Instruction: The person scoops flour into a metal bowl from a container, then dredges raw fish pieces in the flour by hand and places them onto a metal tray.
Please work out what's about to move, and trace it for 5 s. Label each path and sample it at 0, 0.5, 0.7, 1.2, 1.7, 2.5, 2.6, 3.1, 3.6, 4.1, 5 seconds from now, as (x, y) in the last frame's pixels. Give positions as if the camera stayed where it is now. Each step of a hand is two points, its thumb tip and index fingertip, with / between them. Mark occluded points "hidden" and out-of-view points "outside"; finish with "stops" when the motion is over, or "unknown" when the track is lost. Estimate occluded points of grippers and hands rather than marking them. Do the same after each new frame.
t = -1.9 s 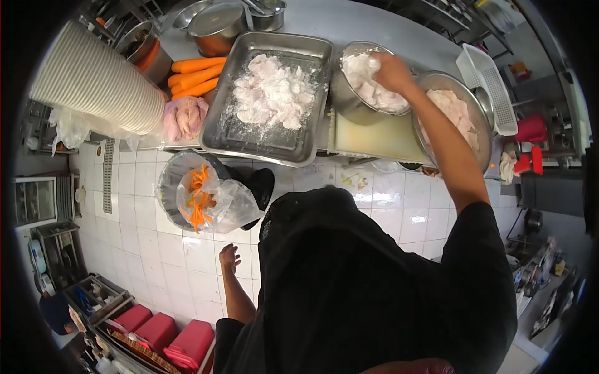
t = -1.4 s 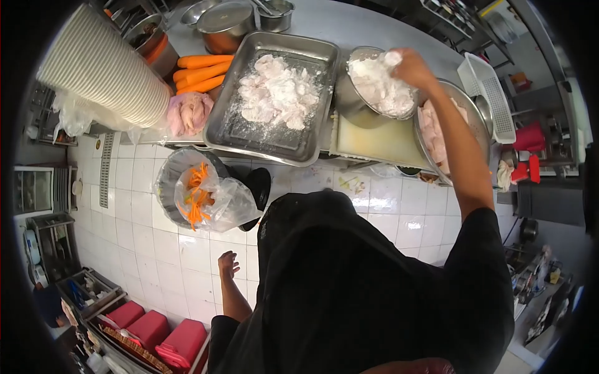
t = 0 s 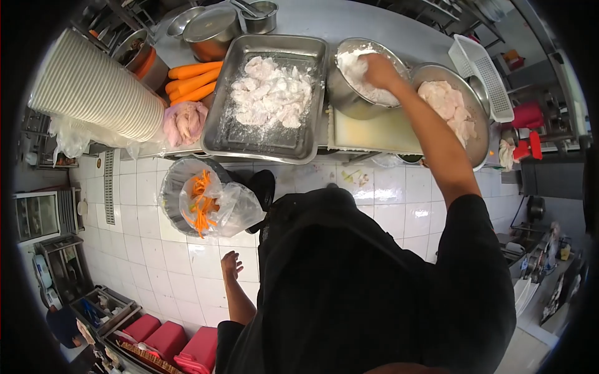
handful of fish pieces: (363, 73) (361, 77) (381, 53) (272, 89) (278, 129) (278, 129) (278, 129) hidden hidden hidden hidden
flour-coated fish piece: hidden hidden hidden hidden (373, 68) (305, 54) (281, 54) hidden hidden hidden hidden
handful of fish pieces: hidden hidden hidden hidden hidden hidden hidden (474, 141) (452, 148) (453, 101) (360, 77)
left hand: (237, 253)/(233, 249) (240, 261)/(237, 257) (242, 267)/(238, 263) (228, 251)/(225, 247) (233, 259)/(231, 256) (205, 248)/(202, 243) (189, 225)/(187, 219) (464, 154)/(480, 148) (447, 150)/(454, 153) (448, 107)/(452, 98) (315, 16)/(320, 0)
right hand: (366, 78)/(359, 60) (364, 84)/(354, 71) (380, 60)/(377, 45) (273, 99)/(271, 71) (373, 73)/(371, 62) (306, 58)/(307, 45) (287, 66)/(286, 53) (383, 87)/(381, 81) (384, 89)/(383, 87) (374, 86)/(377, 83) (354, 76)/(358, 59)

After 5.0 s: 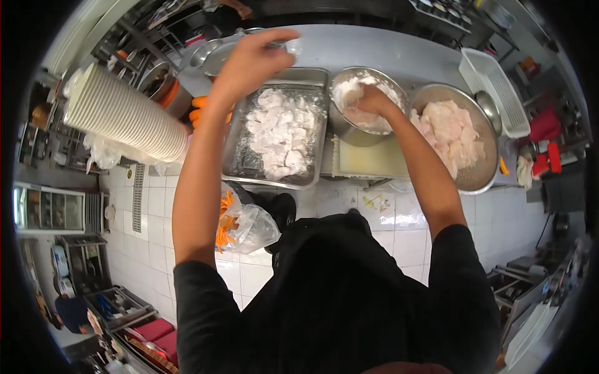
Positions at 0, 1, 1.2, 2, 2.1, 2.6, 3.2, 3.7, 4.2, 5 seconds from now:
handful of fish pieces: (360, 105) (368, 101) (364, 105) (363, 100) (361, 98) (357, 93) (363, 97) (355, 94) (360, 102) (362, 92)
left hand: (290, 59)/(296, 41) (246, 272)/(245, 267) (245, 265)/(243, 260) (248, 268)/(247, 263) stops
right hand: (353, 105)/(358, 87) (360, 110)/(359, 81) (356, 117)/(355, 93) (364, 101)/(362, 86) (361, 102)/(357, 82) (354, 110)/(355, 83) (365, 101)/(363, 82) (357, 103)/(352, 80) (362, 116)/(356, 90) (362, 98)/(360, 80)

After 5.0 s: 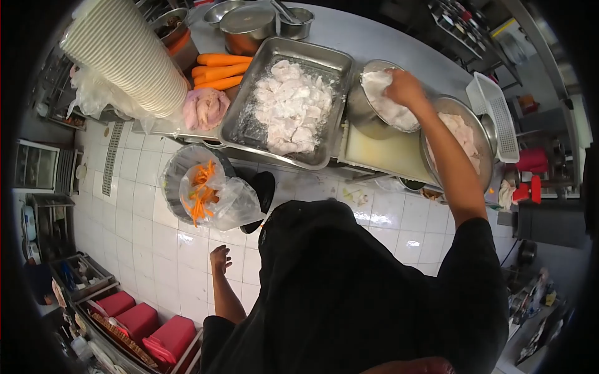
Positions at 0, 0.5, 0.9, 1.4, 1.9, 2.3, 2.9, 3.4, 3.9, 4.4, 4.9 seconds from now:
handful of fish pieces: (382, 86) (388, 85) (376, 97) (375, 91) (380, 91) (386, 87) (400, 61) (298, 81) (298, 99) (298, 99) hidden
flour-coated fish piece: hidden hidden hidden hidden hidden hidden hidden hidden (393, 86) (394, 72) (377, 54)
left hand: (227, 250)/(225, 245) (230, 253)/(228, 249) (230, 244)/(228, 239) (229, 248)/(228, 243) (228, 247)/(226, 243) (228, 248)/(227, 244) (230, 257)/(228, 253) (227, 246)/(225, 241) (227, 248)/(226, 244) (227, 251)/(225, 247) (217, 167)/(211, 153)
right hand: (387, 92)/(388, 75) (396, 89)/(399, 73) (378, 110)/(379, 84) (386, 96)/(378, 81) (384, 100)/(386, 78) (395, 91)/(389, 73) (396, 70)/(398, 53) (299, 84)/(306, 67) (392, 94)/(391, 80) (393, 77)/(393, 68) (376, 62)/(376, 55)

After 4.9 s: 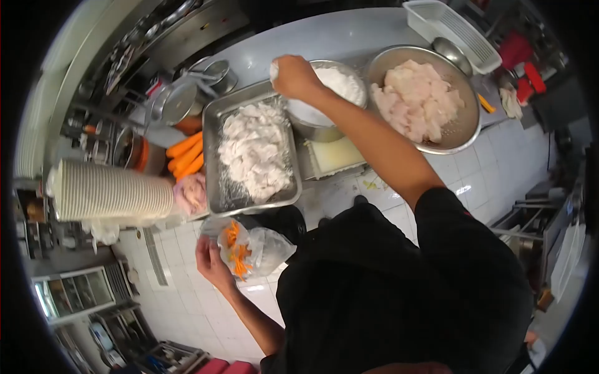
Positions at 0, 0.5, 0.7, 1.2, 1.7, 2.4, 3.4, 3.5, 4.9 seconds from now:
handful of fish pieces: hidden (430, 123) (426, 125) (418, 109) (381, 44) (341, 92) hidden hidden (310, 97)
handful of raw fish pieces: hidden hidden hidden hidden hidden (444, 110) (424, 56) (374, 44) hidden
left hand: (213, 243)/(204, 235) (421, 130)/(444, 129) (420, 126)/(438, 128) (412, 113)/(419, 116) (374, 53)/(372, 45) (439, 128)/(454, 119) (420, 63)/(415, 50) (385, 47)/(376, 35) (264, 312)/(265, 310)
right hand: (278, 81)/(276, 73) (330, 102)/(325, 99) (331, 103)/(325, 99) (331, 103)/(326, 95) (325, 110)/(319, 99) (318, 122)/(313, 107) (317, 123)/(312, 104) (318, 118)/(314, 101) (319, 92)/(307, 75)

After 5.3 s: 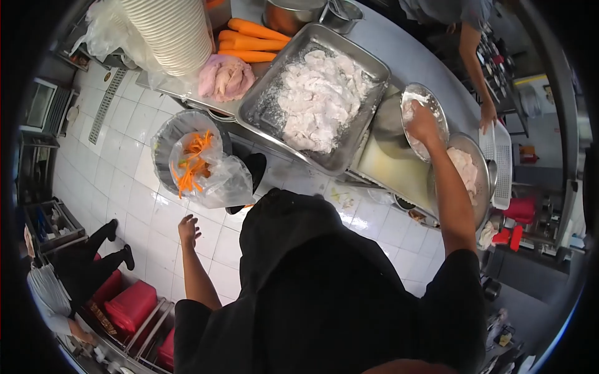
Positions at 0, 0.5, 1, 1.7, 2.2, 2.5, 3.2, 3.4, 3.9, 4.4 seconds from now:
left hand: (194, 219)/(192, 214) (202, 221)/(200, 216) (205, 221)/(202, 216) (209, 223)/(206, 218) (209, 221)/(206, 216) (212, 218)/(209, 213) (216, 216)/(212, 210) (220, 213)/(217, 206) (223, 215)/(219, 208) (219, 220)/(217, 212)
right hand: (410, 125)/(415, 101) (408, 120)/(415, 103) (412, 110)/(419, 93) (405, 125)/(410, 106) (399, 126)/(409, 101) (413, 123)/(426, 102) (411, 128)/(424, 105) (405, 128)/(417, 106) (404, 131)/(412, 109) (404, 122)/(415, 104)

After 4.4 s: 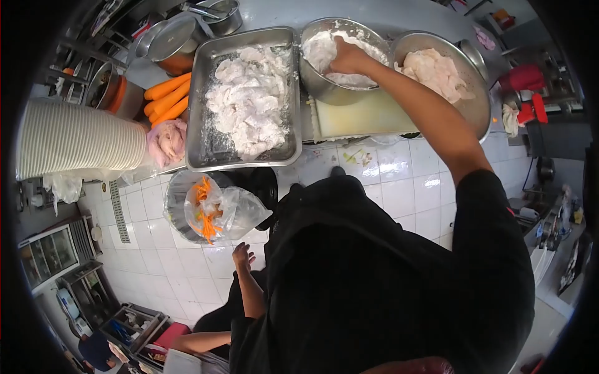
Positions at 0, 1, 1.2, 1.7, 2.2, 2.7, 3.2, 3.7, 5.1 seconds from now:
handful of fish pieces: (324, 56) (324, 54) (326, 47) (327, 51) (328, 57) (322, 56) (324, 58) (327, 56) (339, 15)
right hand: (333, 65)/(334, 39) (330, 65)/(324, 41) (337, 51)/(328, 26) (342, 57)/(322, 33) (336, 68)/(324, 40) (336, 69)/(318, 43) (332, 72)/(319, 48) (336, 74)/(325, 45) (340, 20)/(333, 4)

